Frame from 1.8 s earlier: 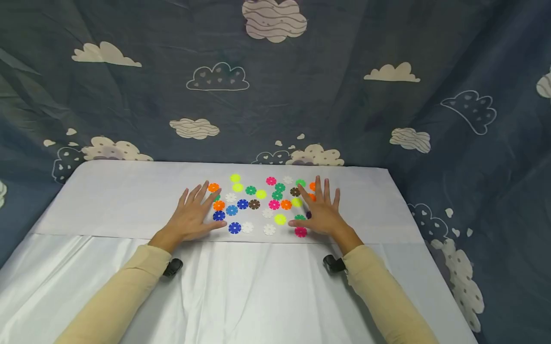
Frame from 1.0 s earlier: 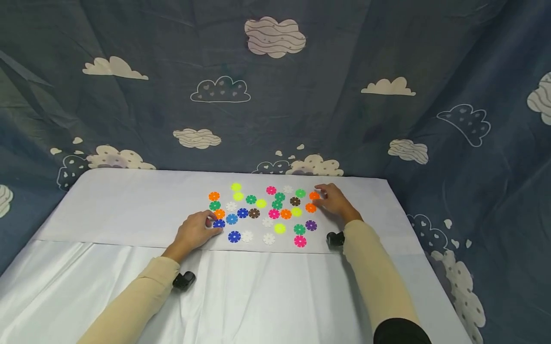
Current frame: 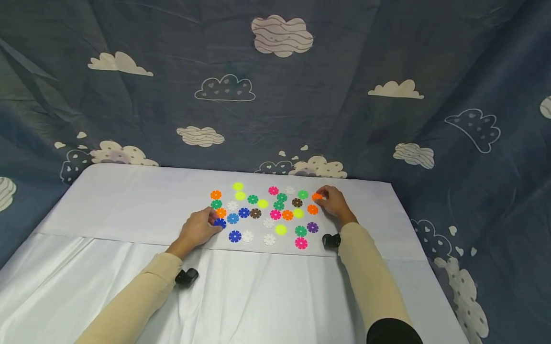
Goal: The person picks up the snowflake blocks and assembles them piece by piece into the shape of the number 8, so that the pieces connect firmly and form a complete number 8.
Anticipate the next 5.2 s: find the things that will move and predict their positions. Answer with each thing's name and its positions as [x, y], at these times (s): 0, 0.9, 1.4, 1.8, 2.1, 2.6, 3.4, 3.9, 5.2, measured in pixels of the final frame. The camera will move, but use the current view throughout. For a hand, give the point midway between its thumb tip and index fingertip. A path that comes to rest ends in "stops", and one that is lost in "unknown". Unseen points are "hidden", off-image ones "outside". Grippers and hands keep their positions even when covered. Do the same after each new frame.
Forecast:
blue snowflake block: [220, 223] [228, 220] [230, 218] [232, 217] [232, 218] [232, 222] [232, 226] [229, 232] [230, 233]
orange snowflake block: [318, 197] [290, 200] [245, 205] [238, 206] [238, 208] [237, 213] [237, 218] stops
left hand: [227, 223] [237, 219] [238, 215] [238, 213] [239, 214] [239, 217] [240, 221] [247, 223] [244, 220]
right hand: [324, 196] [298, 198] [255, 202] [248, 204] [247, 207] [247, 211] [246, 215] [244, 219] [282, 223]

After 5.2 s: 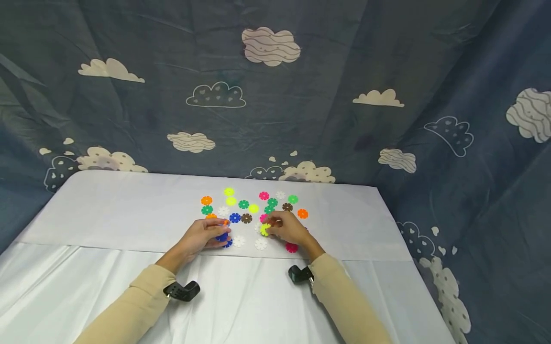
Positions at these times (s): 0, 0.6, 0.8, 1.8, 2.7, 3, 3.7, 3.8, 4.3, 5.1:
orange snowflake block: [225, 224] [227, 224] [227, 223] [227, 226] [229, 234] stops
yellow snowflake block: [266, 229] [236, 213] [232, 213] [232, 216] [230, 224] stops
orange snowflake block: [279, 223] [279, 223] [279, 223] [279, 223] [279, 223] [279, 223] [276, 225] [274, 225] [238, 214] [236, 218]
right hand: [272, 227] [245, 210] [242, 210] [241, 214] [240, 218] [246, 218] [282, 223] [280, 221] [247, 214] [245, 216]

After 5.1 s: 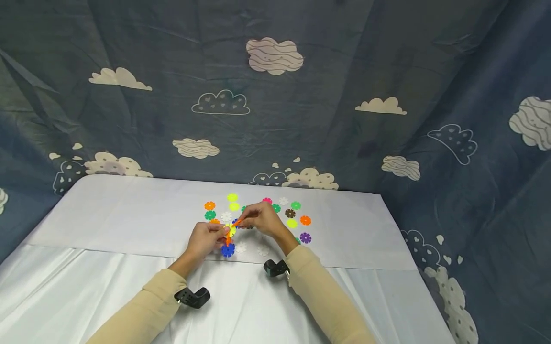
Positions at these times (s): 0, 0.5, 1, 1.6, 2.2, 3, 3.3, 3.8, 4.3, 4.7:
blue snowflake block: [228, 250] [228, 256] [231, 260] [230, 260] [244, 248] [242, 251] [242, 251] [240, 251] [241, 255] [244, 255]
orange snowflake block: [228, 241] [228, 246] [231, 251] [227, 252] [237, 243] [236, 245] [236, 245] [235, 245] [235, 247] [237, 249]
yellow snowflake block: [230, 230] [230, 236] [232, 241] [224, 243] [229, 237] [231, 238] [231, 238] [230, 237] [231, 241] [232, 242]
orange snowflake block: [238, 223] [235, 230] [236, 233] [225, 235] [229, 227] [230, 227] [231, 227] [230, 227] [231, 229] [232, 233]
pink snowflake block: [296, 253] [296, 253] [296, 253] [296, 253] [295, 253] [240, 216] [235, 218] [234, 218] [233, 221] [232, 222]
right hand: [248, 221] [246, 226] [247, 230] [268, 230] [300, 252] [246, 213] [241, 214] stops

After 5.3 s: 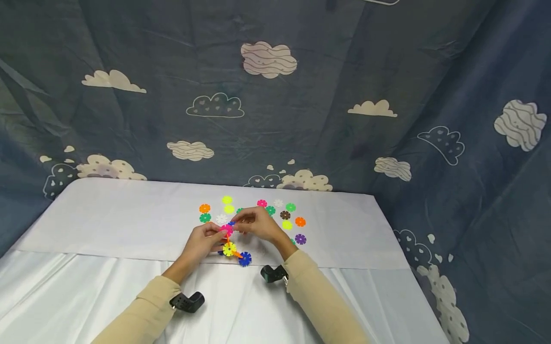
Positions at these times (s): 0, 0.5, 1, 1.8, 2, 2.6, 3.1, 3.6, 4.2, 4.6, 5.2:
blue snowflake block: [244, 259] [248, 251] [247, 252] [245, 255] [244, 258] [245, 258] [251, 263] [255, 252] [251, 249] [251, 252] [250, 257]
pink snowflake block: [226, 231] [223, 228] [222, 228] [224, 227] [224, 228] [225, 229] [229, 237] [225, 243] stops
green snowflake block: [292, 242] [292, 242] [285, 242] [234, 216] [234, 218] [230, 221] [231, 228] [226, 231] stops
white snowflake block: [259, 251] [259, 251] [259, 251] hidden hidden hidden hidden hidden [260, 250] [256, 238] [228, 217]
right hand: [243, 224] [292, 237] [292, 239] [243, 217] [242, 218] [240, 220] [241, 226] [249, 228] [267, 251] [262, 236] [239, 213]

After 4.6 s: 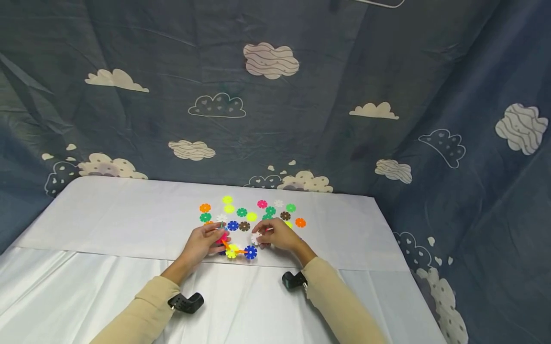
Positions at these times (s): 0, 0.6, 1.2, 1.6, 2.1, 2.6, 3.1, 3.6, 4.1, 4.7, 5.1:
blue snowflake block: [251, 252] [250, 257] [248, 258] [250, 259] [256, 255] [262, 257] [262, 249] [263, 250] [264, 251] [267, 255] [270, 253]
orange snowflake block: [241, 252] [240, 256] [239, 256] [241, 257] [247, 257] [253, 260] [255, 254] [255, 254] [256, 256] stops
yellow snowflake block: [232, 251] [231, 253] [230, 253] [232, 255] [237, 256] [243, 260] [245, 256] [247, 258] [247, 258] [249, 262] [253, 263]
orange snowflake block: [226, 245] [226, 246] [225, 246] [227, 247] [231, 250] [236, 256] [238, 253] [238, 255] [239, 256] [241, 259] [245, 262]
pink snowflake block: [222, 238] [224, 239] [224, 239] [225, 242] [226, 244] [229, 250] [230, 249] [230, 252] [232, 251] [232, 254] [237, 257]
green snowflake block: [222, 226] [225, 228] [225, 228] [224, 230] [225, 234] [229, 240] [227, 239] [229, 242] [230, 242] [231, 244] [233, 248]
white snowflake block: [256, 238] [229, 217] [226, 218] [224, 221] [225, 222] [229, 231] [224, 230] [226, 233] [227, 232] [229, 234] [229, 240]
white snowflake block: hidden hidden hidden hidden hidden hidden [257, 235] [253, 233] [236, 224] [233, 227] [231, 232]
right hand: [262, 236] [239, 213] [238, 213] [236, 217] [236, 219] [238, 225] [263, 234] [260, 230] [245, 222] [244, 224] [239, 229]

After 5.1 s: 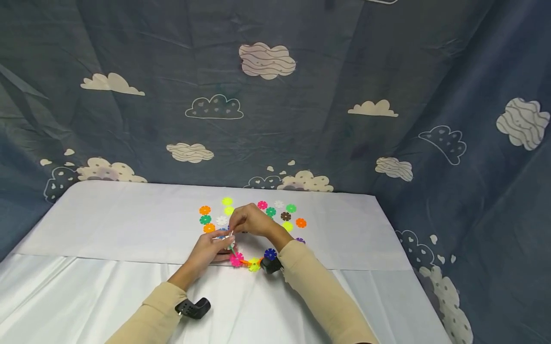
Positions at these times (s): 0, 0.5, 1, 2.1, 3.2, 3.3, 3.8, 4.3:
white snowflake block: [229, 242] [224, 247] [225, 248] [227, 247] stops
purple snowflake block: [300, 242] [300, 242] [299, 241] [233, 224] [230, 231] stops
right hand: [239, 230] [272, 230] [304, 241] [240, 220] [236, 226] stops

